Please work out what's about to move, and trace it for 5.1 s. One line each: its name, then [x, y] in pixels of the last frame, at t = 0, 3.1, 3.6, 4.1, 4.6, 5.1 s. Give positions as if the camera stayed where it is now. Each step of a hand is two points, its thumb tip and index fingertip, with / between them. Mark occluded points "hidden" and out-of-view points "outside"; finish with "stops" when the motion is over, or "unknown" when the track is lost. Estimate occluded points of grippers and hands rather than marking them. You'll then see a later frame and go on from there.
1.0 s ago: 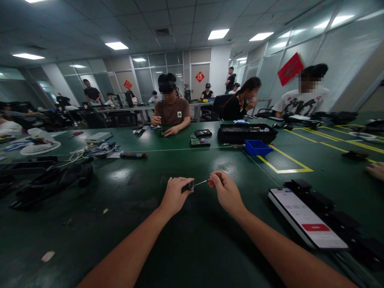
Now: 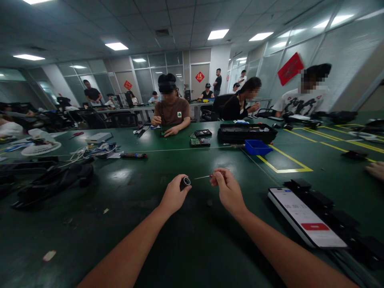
small red-handled screwdriver: [207, 177] [210, 173] [209, 173] [206, 179] [206, 193] [206, 182]
black cylinder with silver rim: hidden hidden hidden hidden [170, 176] [185, 183]
right hand: [217, 171]/[213, 171] [216, 172]/[214, 170] [216, 172]/[214, 170] [211, 175]/[209, 175] [209, 181]/[209, 185] [213, 174]/[212, 173]

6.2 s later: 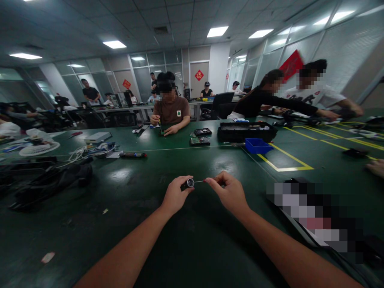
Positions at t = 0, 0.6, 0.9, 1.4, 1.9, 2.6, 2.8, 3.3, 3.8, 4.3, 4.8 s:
right hand: [207, 178]/[213, 184] [211, 179]/[208, 177] [210, 177]/[207, 182] [212, 176]/[209, 174] [218, 169]/[214, 174] [212, 176]/[209, 176] stops

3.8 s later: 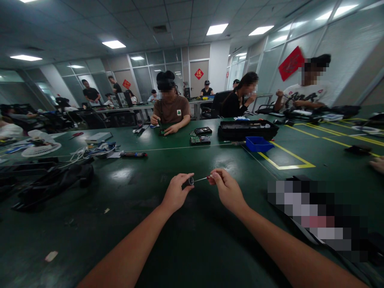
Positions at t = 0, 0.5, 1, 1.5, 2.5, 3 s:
black cylinder with silver rim: [189, 182] [189, 182] [189, 182] [190, 183] [182, 176] [192, 188]
left hand: [191, 186]/[195, 174] [192, 186]/[194, 175] [192, 187]/[194, 176] [193, 188]/[195, 177] [186, 179]/[185, 169] [197, 190]/[198, 187]

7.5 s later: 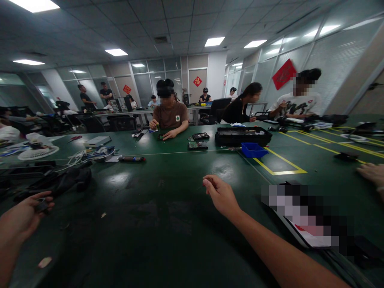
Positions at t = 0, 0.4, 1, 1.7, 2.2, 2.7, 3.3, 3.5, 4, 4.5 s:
black cylinder with silver rim: [42, 206] [130, 182] [186, 190] stops
left hand: [50, 202]/[54, 194] [133, 181]/[138, 172] [188, 196]/[190, 185] stops
right hand: [205, 180]/[202, 181] [204, 183]/[201, 179] [210, 178]/[208, 181] [209, 180]/[205, 178] [205, 185]/[204, 187] [206, 183]/[201, 182] [214, 173]/[210, 179] [214, 174]/[212, 178] [211, 177]/[208, 179] [209, 180]/[206, 181]

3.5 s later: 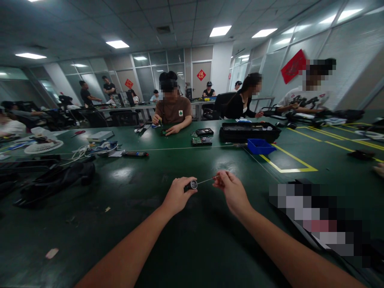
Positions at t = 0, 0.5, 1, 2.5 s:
left hand: [196, 190]/[198, 180] [194, 189]/[196, 178] [194, 189]/[196, 178] [206, 189]/[204, 186]
right hand: [220, 170]/[217, 174] [217, 174]/[214, 175] [214, 176]/[211, 177] [221, 174]/[218, 170]

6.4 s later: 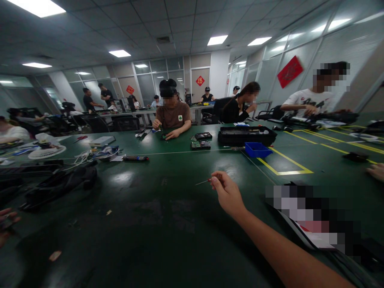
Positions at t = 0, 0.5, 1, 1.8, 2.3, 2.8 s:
small red-handled screwdriver: [206, 182] [207, 182] [206, 182] [210, 189] [206, 182] [206, 184]
black cylinder with silver rim: hidden hidden [50, 200] [195, 188] [191, 188] [191, 188]

